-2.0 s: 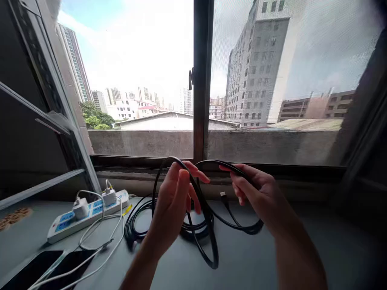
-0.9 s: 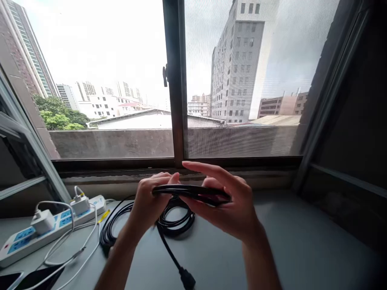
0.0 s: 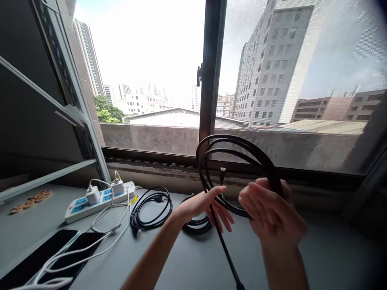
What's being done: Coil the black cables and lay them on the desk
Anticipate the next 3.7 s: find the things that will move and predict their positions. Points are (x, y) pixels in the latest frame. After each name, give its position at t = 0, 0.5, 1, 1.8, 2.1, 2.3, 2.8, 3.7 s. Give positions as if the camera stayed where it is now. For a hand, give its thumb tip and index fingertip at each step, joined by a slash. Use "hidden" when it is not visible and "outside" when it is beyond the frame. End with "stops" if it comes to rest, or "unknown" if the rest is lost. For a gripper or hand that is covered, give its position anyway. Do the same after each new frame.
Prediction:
black HDMI cable: (239, 176) (215, 162) (211, 177) (202, 179) (201, 180) (199, 180) (198, 182) (197, 192)
left hand: (227, 187)/(233, 225) (190, 157)/(194, 168) (195, 164)/(198, 161) (200, 168)/(197, 173) (195, 165)/(187, 174) (192, 167)/(186, 171) (190, 172)/(185, 174) (192, 160)/(180, 179)
right hand: (250, 185)/(277, 220) (229, 159)/(233, 177) (221, 169)/(221, 152) (214, 167)/(219, 178) (206, 180)/(223, 191) (204, 179)/(225, 191) (201, 180)/(224, 192) (218, 173)/(205, 158)

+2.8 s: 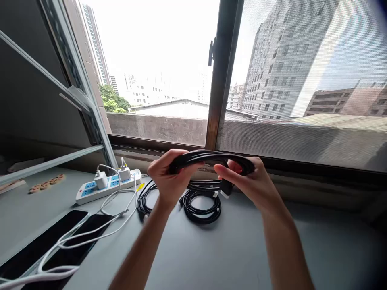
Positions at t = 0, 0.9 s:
black HDMI cable: (210, 169) (206, 181)
left hand: (201, 158)/(195, 159) (202, 145)/(188, 166)
right hand: (214, 167)/(238, 182) (230, 161)/(217, 144)

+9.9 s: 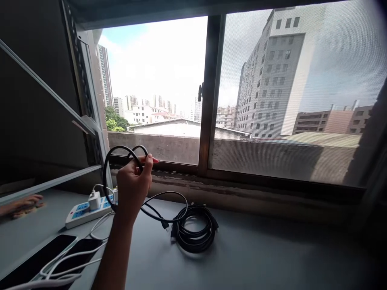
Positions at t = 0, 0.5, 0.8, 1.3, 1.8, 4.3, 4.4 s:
black HDMI cable: (133, 179) (135, 179) (135, 179) (124, 183) (131, 187) (193, 182) (189, 184)
left hand: (154, 156)/(157, 163) (155, 157)/(158, 163) (154, 157)/(158, 162) (153, 154)/(162, 159) (147, 163)/(159, 169) (132, 155)/(141, 170) (128, 156)/(138, 171)

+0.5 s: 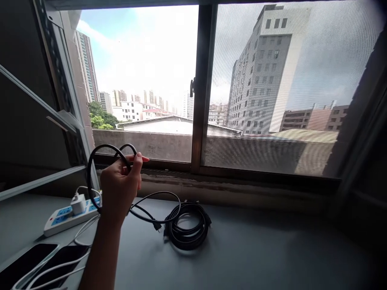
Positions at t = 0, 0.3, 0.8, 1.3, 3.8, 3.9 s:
black HDMI cable: (121, 180) (120, 180) (106, 185) (114, 190) (184, 181) (180, 183)
left hand: (143, 155)/(147, 162) (142, 156)/(147, 161) (140, 152)/(151, 158) (132, 163)/(147, 168) (116, 154)/(127, 170) (111, 155)/(124, 172)

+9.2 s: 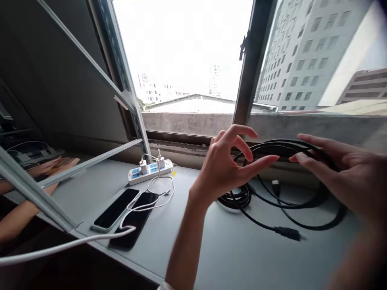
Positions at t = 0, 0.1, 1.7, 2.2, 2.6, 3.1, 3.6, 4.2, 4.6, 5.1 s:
black HDMI cable: hidden (288, 178) (331, 141) (287, 151) (272, 165) (263, 172) (258, 158) (246, 153) (240, 163) (233, 180)
left hand: (278, 162)/(262, 139) (277, 170)/(264, 130) (278, 147)/(283, 161) (238, 141)/(251, 129) (241, 145)/(250, 147) (269, 160)/(258, 154) (264, 143)/(252, 148) (230, 125)/(213, 150) (238, 133)/(228, 150) (227, 171)/(226, 166)

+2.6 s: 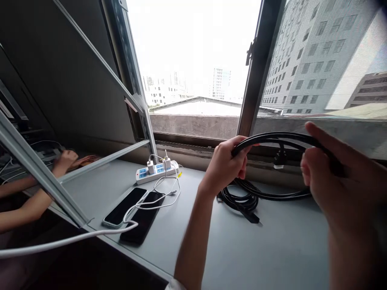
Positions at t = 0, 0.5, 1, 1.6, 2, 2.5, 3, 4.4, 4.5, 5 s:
black HDMI cable: (284, 165) (275, 173) (269, 159) (257, 154) (250, 164) (240, 182) (240, 193) (241, 190) stops
left hand: (252, 146)/(261, 148) (282, 160)/(269, 155) (276, 144)/(263, 149) (241, 126)/(223, 150) (249, 134)/(238, 150) (234, 173)/(232, 168) (234, 178)/(229, 174) (225, 182)/(229, 174) (224, 180)/(227, 175) (217, 185)/(216, 186)

